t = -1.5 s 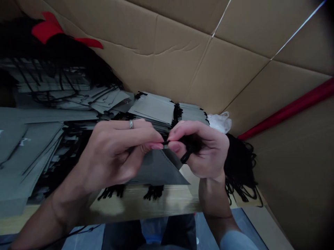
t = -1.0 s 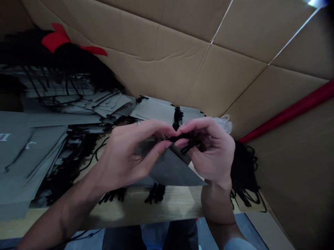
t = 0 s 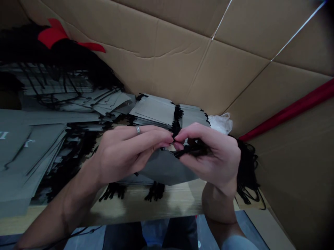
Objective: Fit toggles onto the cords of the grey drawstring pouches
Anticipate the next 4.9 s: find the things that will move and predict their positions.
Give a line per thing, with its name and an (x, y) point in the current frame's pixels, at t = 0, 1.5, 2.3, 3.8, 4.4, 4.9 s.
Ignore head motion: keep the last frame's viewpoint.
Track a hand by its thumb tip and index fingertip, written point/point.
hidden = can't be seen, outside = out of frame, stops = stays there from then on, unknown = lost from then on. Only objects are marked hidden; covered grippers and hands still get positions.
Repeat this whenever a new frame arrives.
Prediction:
grey drawstring pouch with black cord: (166, 167) (166, 166) (167, 154) (161, 174) (163, 166) (168, 169)
left hand: (161, 141)/(172, 144) (163, 148)/(173, 159) (165, 134)/(171, 134) (156, 145)/(162, 161) (170, 137)/(179, 131) (170, 141)/(172, 136)
right hand: (181, 146)/(176, 145) (175, 153)/(174, 149) (178, 140)/(180, 135) (168, 161)/(174, 153) (181, 147)/(177, 131) (185, 143)/(195, 136)

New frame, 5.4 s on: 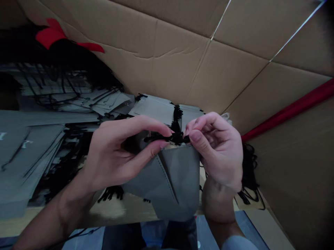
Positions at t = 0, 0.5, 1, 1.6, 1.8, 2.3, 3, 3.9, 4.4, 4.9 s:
grey drawstring pouch with black cord: (170, 177) (170, 186) (168, 183) (168, 182) (168, 183) (164, 167) (165, 165) (162, 168) (163, 171) (163, 173)
left hand: (167, 143)/(171, 136) (167, 145)/(172, 139) (168, 144)/(172, 139) (169, 144)/(173, 141) (169, 144)/(172, 141) (169, 142)/(170, 138) (163, 138)/(171, 142) (166, 140)/(173, 144) (159, 152)/(170, 150) (166, 160)/(166, 155)
right hand: (184, 132)/(193, 132) (186, 128)/(190, 130) (185, 126)/(192, 129) (186, 125)/(192, 129) (185, 124)/(191, 129) (173, 143)/(175, 141) (176, 139)/(172, 143) (175, 144)/(174, 142) (177, 143)/(176, 145) (176, 142)/(173, 147)

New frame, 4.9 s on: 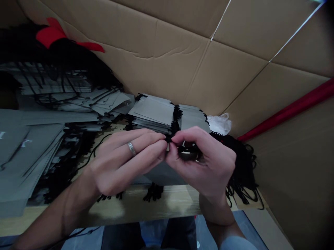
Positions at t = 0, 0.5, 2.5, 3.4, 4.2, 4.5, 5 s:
grey drawstring pouch with black cord: (163, 172) (164, 165) (165, 171) (164, 170) (164, 165) (167, 169) (169, 171)
left hand: (165, 159)/(166, 155) (171, 142)/(174, 131) unknown
right hand: (175, 142)/(173, 147) (177, 139)/(177, 140) (172, 146)/(176, 153) (176, 141)/(176, 154) (179, 141)/(175, 152) (178, 141)/(176, 152) (180, 141)/(178, 155)

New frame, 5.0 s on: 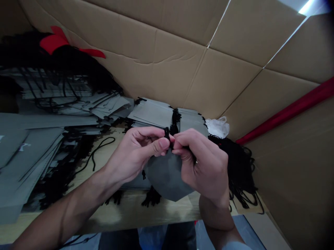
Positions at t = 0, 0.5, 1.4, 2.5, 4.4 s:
grey drawstring pouch with black cord: (167, 175) (166, 177) (165, 166) (170, 168) (166, 181)
left hand: (181, 146)/(169, 141) (180, 145)/(170, 135) (180, 143)/(166, 136) (169, 147)/(178, 145) unknown
right hand: (178, 144)/(176, 158) (177, 143)/(175, 150) (173, 142)/(168, 143) (177, 143)/(176, 140) (177, 148)/(179, 147)

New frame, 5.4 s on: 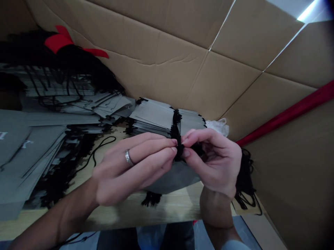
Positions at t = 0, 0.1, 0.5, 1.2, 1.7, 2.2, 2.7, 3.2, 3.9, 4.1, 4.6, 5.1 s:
grey drawstring pouch with black cord: (172, 176) (173, 175) (175, 176) (174, 174) (175, 174) (168, 177) (169, 164) (165, 168) (163, 174) (158, 183) (155, 186) (154, 186)
right hand: (178, 149)/(182, 147) (179, 150)/(183, 147) (181, 149)/(181, 149) (184, 155)/(185, 157) (183, 158)/(187, 157) (186, 144)/(192, 145) (175, 155)/(177, 148) (175, 158)/(180, 154) (180, 150)/(183, 150) (184, 147)/(181, 145) (182, 148)/(179, 139) (167, 160)/(171, 149)

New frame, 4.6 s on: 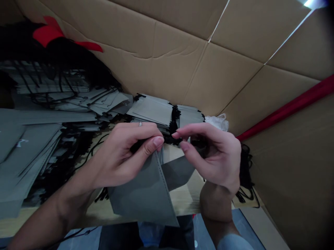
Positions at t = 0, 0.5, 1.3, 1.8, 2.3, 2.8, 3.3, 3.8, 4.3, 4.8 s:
grey drawstring pouch with black cord: (151, 183) (150, 183) (153, 183) (152, 179) (146, 187) (145, 199) (148, 188) (140, 193) (134, 193) (134, 194)
left hand: (162, 138)/(153, 155) (169, 146)/(158, 159) (164, 140)/(159, 152) (165, 145)/(154, 156) (167, 145)/(155, 158) (169, 154)/(157, 168) (171, 140)/(179, 130) (173, 138)/(173, 134) (169, 137)/(171, 133) (170, 138)/(171, 133)
right hand: (179, 144)/(176, 135) (164, 156)/(168, 146) (170, 150)/(171, 145) (171, 150)/(170, 150) (159, 165)/(166, 149) (166, 165)/(174, 151) (180, 141)/(177, 131) (188, 141)/(202, 138) (186, 138)/(201, 136) (185, 140)/(198, 137)

